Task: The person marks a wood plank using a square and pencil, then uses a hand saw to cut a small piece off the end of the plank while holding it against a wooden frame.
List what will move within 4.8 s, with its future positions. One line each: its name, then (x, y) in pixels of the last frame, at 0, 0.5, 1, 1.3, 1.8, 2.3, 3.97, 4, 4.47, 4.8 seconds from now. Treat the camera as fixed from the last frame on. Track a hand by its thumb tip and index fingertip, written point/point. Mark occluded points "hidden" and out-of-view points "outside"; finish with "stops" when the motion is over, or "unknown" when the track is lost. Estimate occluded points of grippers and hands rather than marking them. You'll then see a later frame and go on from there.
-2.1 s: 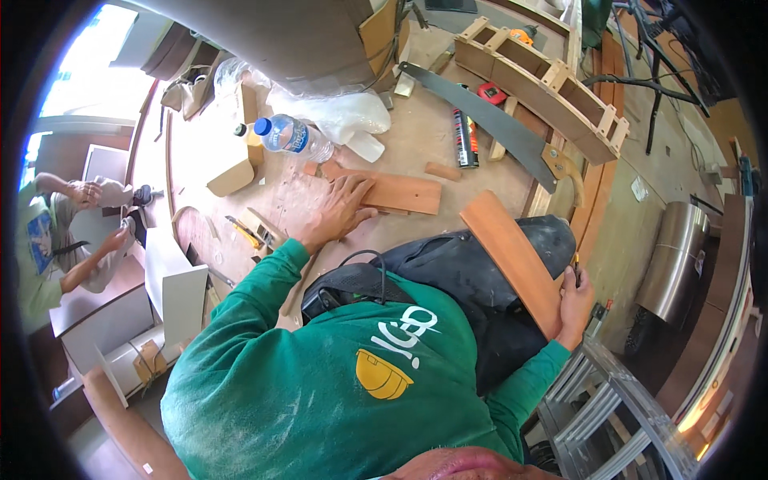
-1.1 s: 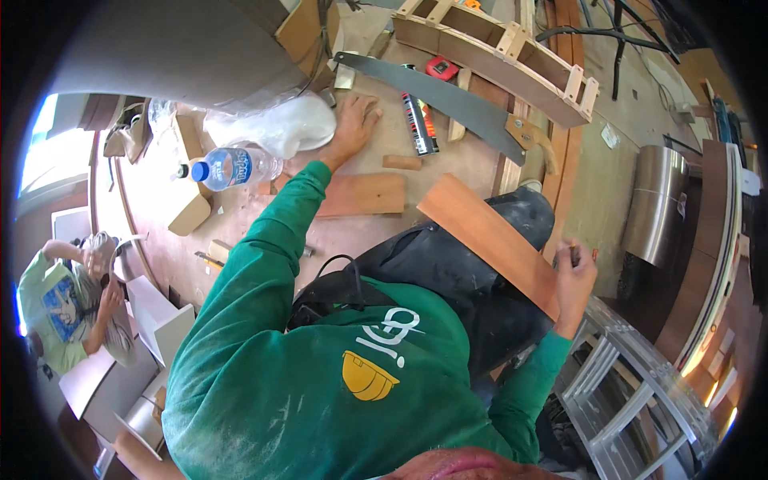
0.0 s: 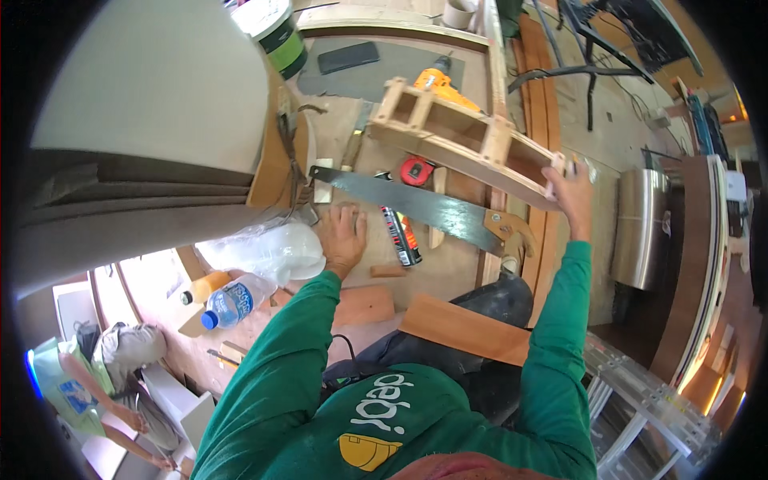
long reddish wood plank: (466, 329) (466, 329) (466, 329) (466, 329) (466, 329) (466, 329) (486, 314) (483, 311) (477, 321) (467, 331)
black pencil with yellow end: (574, 166) (604, 216) (597, 206) (593, 224) (587, 235) (584, 166) (532, 452) (532, 451) (533, 440) (542, 443)
curved wooden box frame: (468, 142) (516, 169) (514, 164) (522, 175) (528, 179) (504, 154) (478, 139) stops
steel try square: hidden (415, 113) (415, 113) (415, 113) (416, 113) (331, 125) (570, 433) (570, 431) (570, 424) (581, 430)
left hand: (363, 216)/(354, 210) (366, 217)/(359, 211) (362, 221)/(357, 218) (433, 143)/(424, 133) (442, 144)/(429, 129) (348, 171)/(339, 150) (526, 356)/(540, 337) (526, 352)/(537, 329) (510, 376)/(523, 358) (500, 383)/(517, 375)
right hand: (549, 172)/(573, 167) (583, 210)/(586, 206) (577, 205)/(579, 206) (571, 221)/(572, 226) (565, 223)/(564, 226) (563, 178)/(577, 174) (536, 433)/(529, 434) (536, 432)/(530, 433) (538, 423)/(531, 422) (551, 425)/(542, 426)

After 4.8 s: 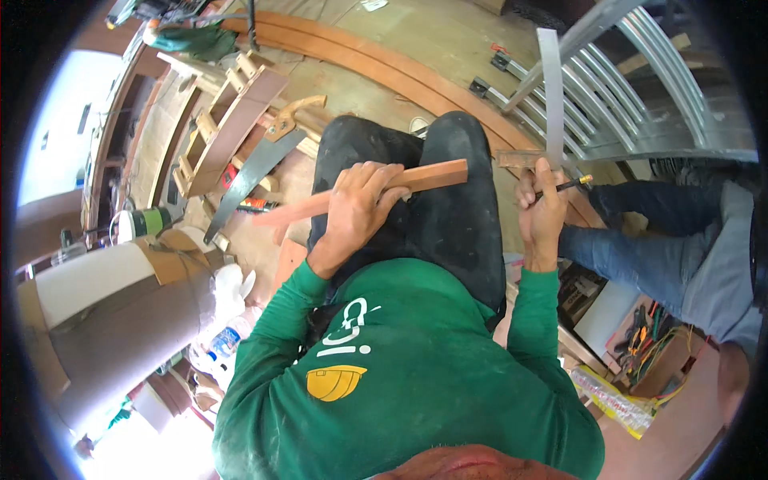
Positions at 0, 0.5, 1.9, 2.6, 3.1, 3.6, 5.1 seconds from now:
long reddish wood plank: (360, 194) (366, 174) (353, 80) (397, 137) (364, 125) (344, 133) (396, 169)
black pencil with yellow end: (569, 185) (479, 120) (600, 171) (383, 154) (408, 141) (531, 145) (514, 201)
steel try square: (553, 108) (422, 53) (600, 55) (329, 118) (304, 94) (413, 116) (475, 179)
left hand: (403, 192)/(398, 168) (301, 213)/(300, 206) (235, 33)/(253, 36) (293, 133)/(324, 120) (289, 118)/(290, 113) (385, 92)/(390, 69) (462, 140)/(457, 130)
right hand: (541, 155)/(536, 169) (447, 105)/(452, 122) (560, 139)/(549, 130) (334, 167)/(342, 133) (388, 140)/(389, 116) (505, 126)/(502, 116) (500, 174)/(486, 184)

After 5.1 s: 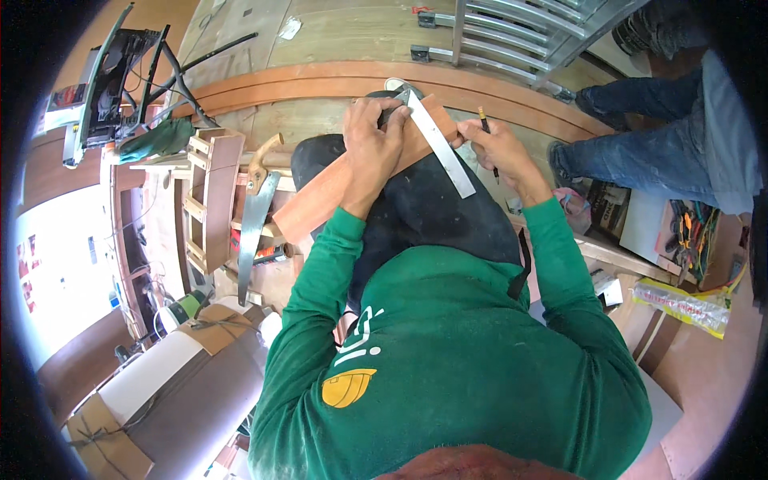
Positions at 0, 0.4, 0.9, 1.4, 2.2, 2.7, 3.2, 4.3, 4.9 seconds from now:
long reddish wood plank: (364, 168) (363, 170) (358, 172) (356, 172) (347, 179) (341, 170) (346, 165) (351, 163) (344, 170)
black pencil with yellow end: (488, 142) (487, 142) (520, 139) (488, 158) (451, 118) (453, 119) (459, 128) (470, 137) (464, 128)
steel try square: (438, 140) (439, 138) (376, 93) (450, 88) (383, 87) (378, 79) (383, 82) (392, 83) (386, 78)
left hand: (406, 111)/(396, 105) (407, 109)/(387, 91) (395, 101)/(375, 74) (383, 166)/(360, 122) (421, 160)/(380, 110) (416, 148)/(410, 110) (420, 154)/(418, 118) (427, 154)/(428, 120) (424, 151)/(421, 115)
right hand: (460, 123)/(455, 140) (452, 139)/(454, 146) (456, 130)/(465, 121) (465, 137)/(456, 145) (418, 128)/(421, 131) (418, 123)/(416, 124) (428, 129)/(425, 135) (438, 129)/(435, 130) (431, 124)/(428, 122)

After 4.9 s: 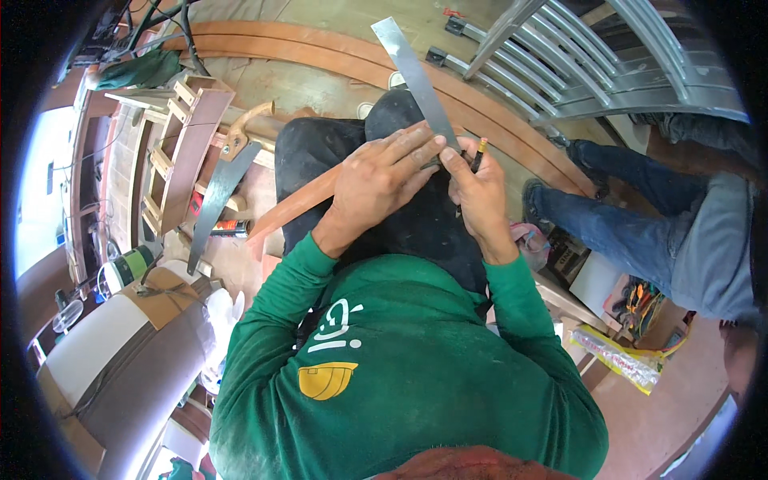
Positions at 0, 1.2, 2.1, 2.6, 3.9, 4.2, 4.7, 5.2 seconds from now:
long reddish wood plank: (350, 178) (346, 182) (348, 183) (351, 180) (353, 177) (353, 180) (331, 181) (339, 148)
black pencil with yellow end: (475, 163) (547, 187) (494, 173) (486, 178) (481, 175) (485, 180) (452, 132) (567, 181)
steel try square: (418, 86) (418, 91) (417, 91) (417, 90) (408, 87) (409, 88) (412, 78) (559, 112)
left hand: (429, 174)/(441, 140) (431, 168)/(440, 136) (429, 168)/(439, 138) (427, 169)/(437, 138) (419, 162)/(428, 130) (421, 163)/(429, 132) (421, 163)/(430, 129) (383, 126)/(379, 90)
right hand: (446, 150)/(440, 144) (555, 164)/(530, 153) (485, 166)/(480, 146) (475, 172)/(473, 150) (468, 171)/(466, 149) (474, 176)/(470, 156) (443, 135)/(435, 136) (556, 157)/(548, 148)

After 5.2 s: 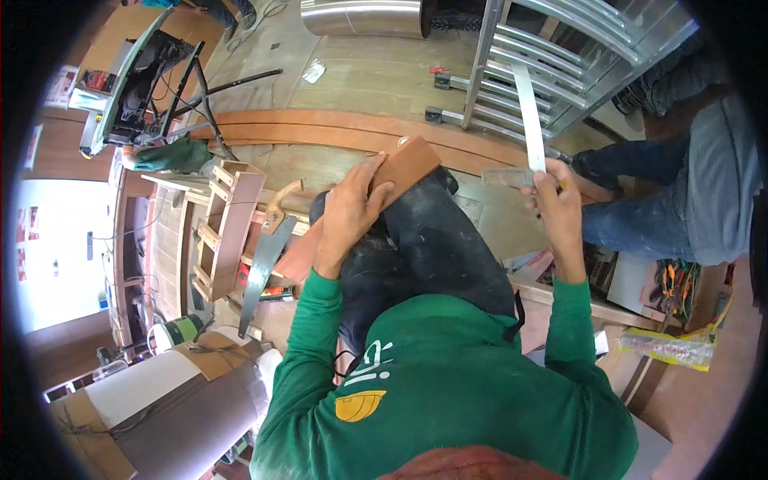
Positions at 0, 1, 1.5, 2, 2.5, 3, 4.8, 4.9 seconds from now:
long reddish wood plank: (358, 206) (369, 202) (370, 200) (348, 219) (348, 229) (350, 228) (354, 219) (356, 218)
black pencil with yellow end: (558, 188) (475, 148) (470, 162) (453, 166) (458, 181) (462, 174) (510, 168) (473, 169)
steel try square: (532, 130) (419, 169) (420, 171) (411, 185) (416, 192) (417, 185) (424, 173) (425, 172)
left hand: (392, 184)/(382, 154) (384, 145)/(385, 139) (387, 157)/(375, 154) (384, 175)/(372, 159) (398, 184)/(384, 160) (400, 175)/(388, 159) (403, 155)/(392, 143) (403, 154)/(393, 140)
right hand: (541, 170)/(534, 165) (451, 143)/(461, 147) (438, 161)/(437, 160) (423, 172)/(415, 160) (426, 184)/(418, 168) (427, 176)/(425, 170) (497, 146)/(481, 143) (463, 168)/(455, 146)

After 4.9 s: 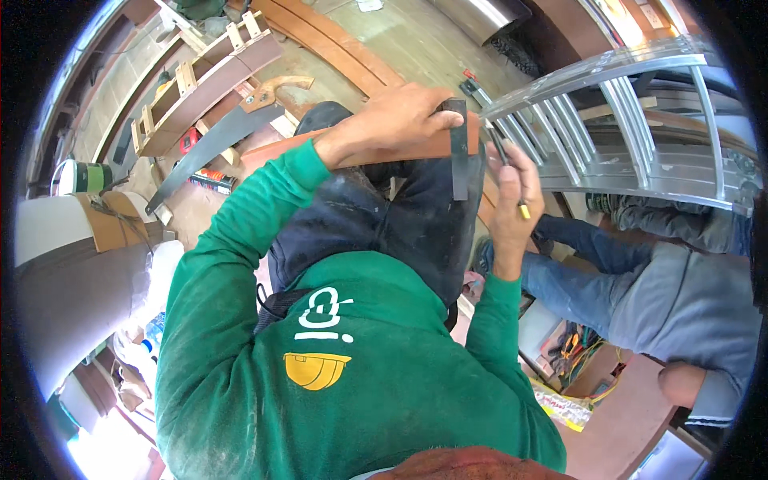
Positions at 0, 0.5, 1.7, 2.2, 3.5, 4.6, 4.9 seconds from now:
black pencil with yellow end: (509, 172) (475, 167) (478, 201) (477, 186) (466, 187) (470, 185) (476, 179)
steel try square: (458, 146) (456, 144) (452, 136) (449, 139) (433, 148) stops
left hand: (459, 120)/(446, 103) (456, 120)/(440, 99) (447, 107)/(434, 94) (447, 110)/(434, 100) (431, 121)/(427, 120) stops
right hand: (505, 166)/(504, 145) (468, 165)/(477, 141) (474, 195)/(477, 175) (469, 181)/(473, 161) (459, 179)/(459, 163) (464, 181)/(461, 167) (470, 175)/(467, 160)

